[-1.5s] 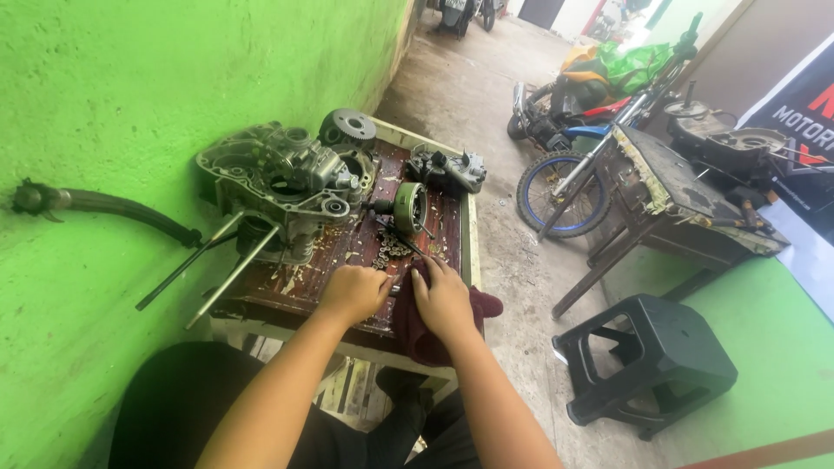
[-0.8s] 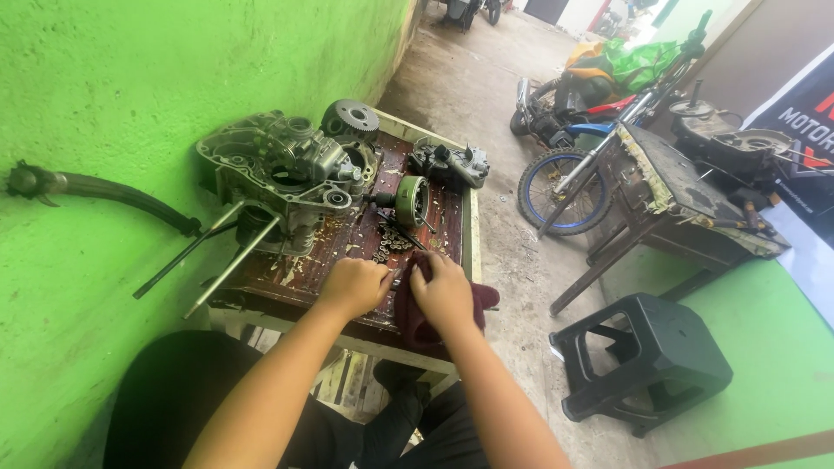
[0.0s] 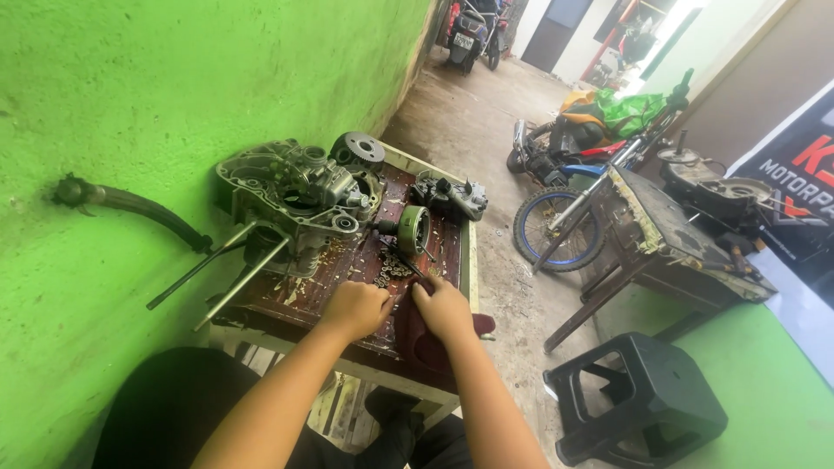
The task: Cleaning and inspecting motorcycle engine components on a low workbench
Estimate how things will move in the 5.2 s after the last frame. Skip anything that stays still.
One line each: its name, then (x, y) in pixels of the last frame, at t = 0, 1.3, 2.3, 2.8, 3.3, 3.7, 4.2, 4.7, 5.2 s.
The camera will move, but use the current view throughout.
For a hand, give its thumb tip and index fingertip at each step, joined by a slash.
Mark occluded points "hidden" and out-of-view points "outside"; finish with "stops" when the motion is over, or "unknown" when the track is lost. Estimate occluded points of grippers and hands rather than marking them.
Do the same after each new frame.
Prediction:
maroon cleaning cloth: (427, 341) (417, 350) (419, 354) (404, 349) (420, 359) (402, 353) (399, 356) (427, 352) (399, 346)
right hand: (413, 287)/(419, 283) (407, 302)/(423, 283) (404, 309)/(415, 282) (410, 310)/(421, 284) (409, 301)/(415, 279) (410, 308)/(420, 285) (400, 324)/(410, 292) (408, 291)/(412, 287) (403, 320)/(406, 293)

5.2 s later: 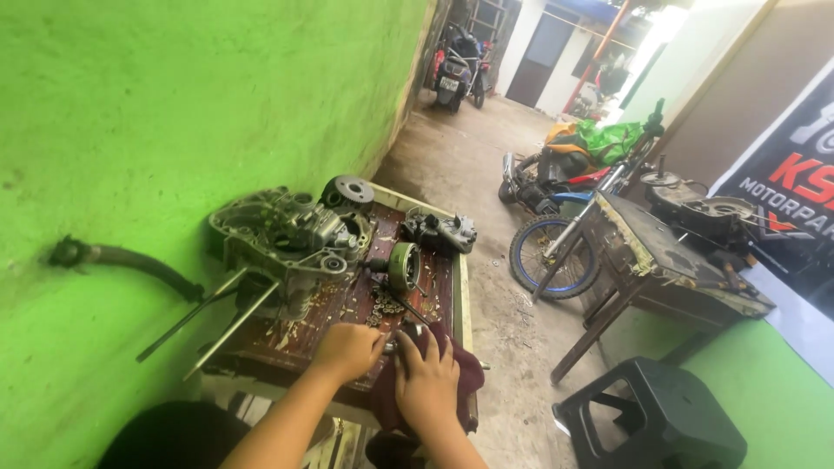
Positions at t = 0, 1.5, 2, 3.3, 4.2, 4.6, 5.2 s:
maroon cleaning cloth: (394, 388) (454, 375) (454, 373) (459, 372) (401, 395) stops
left hand: (383, 336)/(370, 349) (376, 338)/(362, 347) (377, 339)/(362, 351) (397, 290)/(413, 303) (388, 339)/(374, 345) (387, 342)/(378, 348) (429, 324)/(417, 328)
right hand: (397, 360)/(399, 332) (393, 352)/(405, 330) (394, 370)/(405, 344) (389, 360)/(400, 327) (400, 339)/(408, 315) (403, 358)/(413, 326) (402, 362)/(410, 328)

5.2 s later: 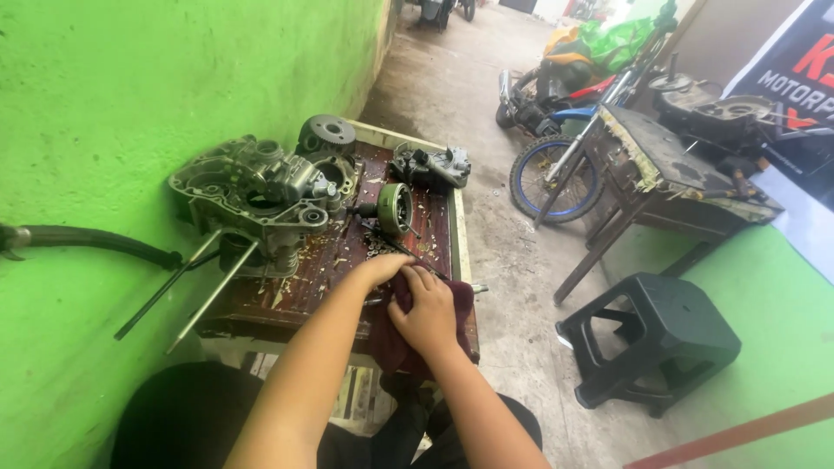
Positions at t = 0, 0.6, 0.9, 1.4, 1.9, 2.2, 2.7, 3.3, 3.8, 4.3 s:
maroon cleaning cloth: (396, 336) (401, 335) (396, 334) (398, 336) (410, 329) (426, 327) (379, 287) (426, 350) (386, 301) (431, 349)
steel crankshaft with connecting rod: (401, 292) (411, 283) (412, 281) (411, 285) (411, 286) (412, 281) (449, 293) (419, 291) (441, 292) (418, 292)
left hand: (422, 262)/(410, 266) (410, 253)/(421, 241) (399, 265)/(398, 255) (393, 263)/(393, 256) (374, 286)/(366, 295) (375, 286)/(372, 292) (365, 305)/(359, 309) (371, 288)/(368, 292) (357, 292)/(355, 304) (376, 286)/(368, 294)
right hand: (395, 303)/(400, 269) (397, 297)/(406, 266) (395, 299)/(408, 273) (390, 306)/(418, 269) (402, 329)/(447, 294) (430, 358)/(454, 317) (385, 312)/(387, 280) (472, 334)/(469, 320) (386, 302)/(386, 276) (461, 343)/(441, 330)

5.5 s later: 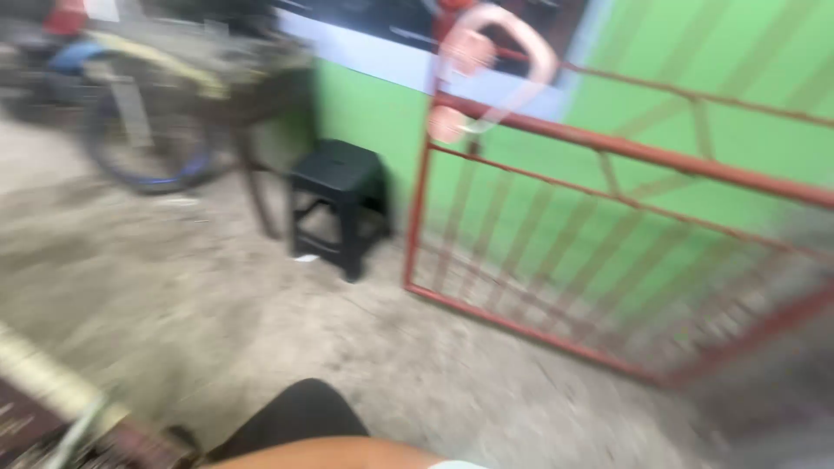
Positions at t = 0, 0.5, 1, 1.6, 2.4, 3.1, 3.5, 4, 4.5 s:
maroon cleaning cloth: hidden hidden hidden (37, 443) outside outside outside outside (41, 441)
steel crankshaft with connecting rod: hidden hidden (170, 318) (65, 370) (119, 399) (89, 408) (118, 396) (109, 393) (99, 394)

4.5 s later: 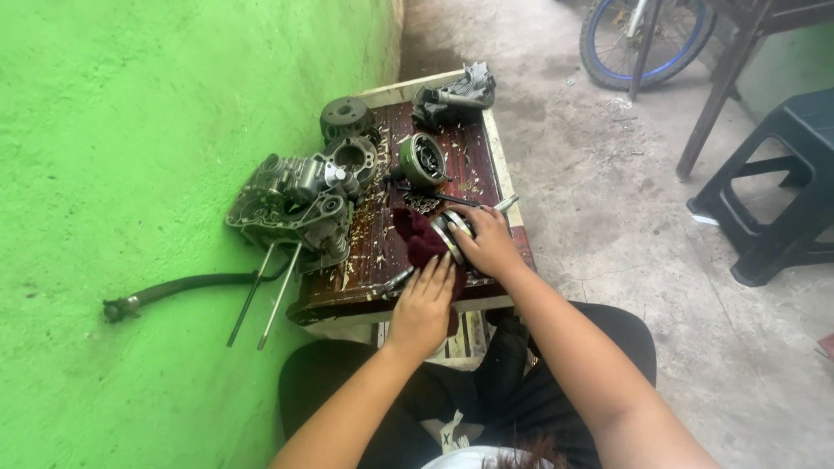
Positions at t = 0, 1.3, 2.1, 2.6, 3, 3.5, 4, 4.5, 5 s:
maroon cleaning cloth: (422, 242) (478, 198) (541, 255) (489, 246) (505, 257) (500, 254) (498, 228) (478, 251) (487, 241)
left hand: (445, 296)/(455, 267) (427, 275)/(409, 252) (439, 261)/(424, 259) (439, 261)/(425, 261) (442, 269)/(426, 260) stops
right hand: (453, 228)/(451, 206) (541, 175)/(544, 178) (464, 239)/(462, 226) (491, 243)/(481, 216) (484, 201)/(481, 199) (481, 203)/(479, 199) (500, 198)/(502, 188) (467, 235)/(467, 224) (463, 232)/(473, 211)

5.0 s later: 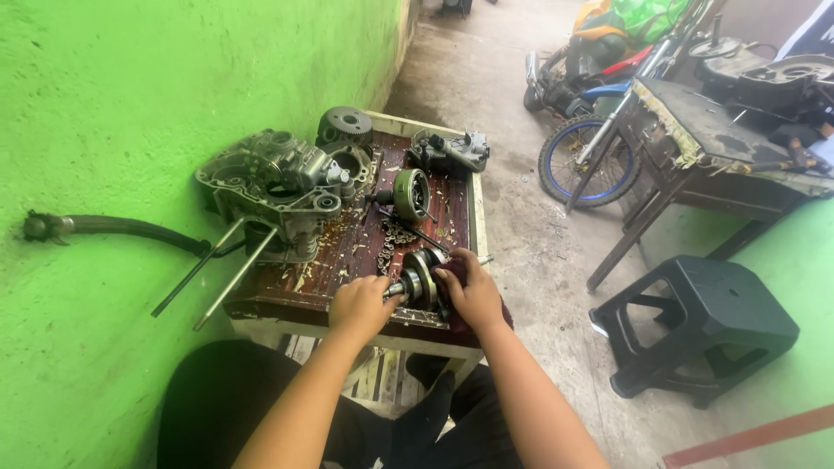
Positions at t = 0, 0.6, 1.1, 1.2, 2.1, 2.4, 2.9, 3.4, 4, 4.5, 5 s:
right hand: (438, 271)/(452, 255) (455, 257)/(463, 255) stops

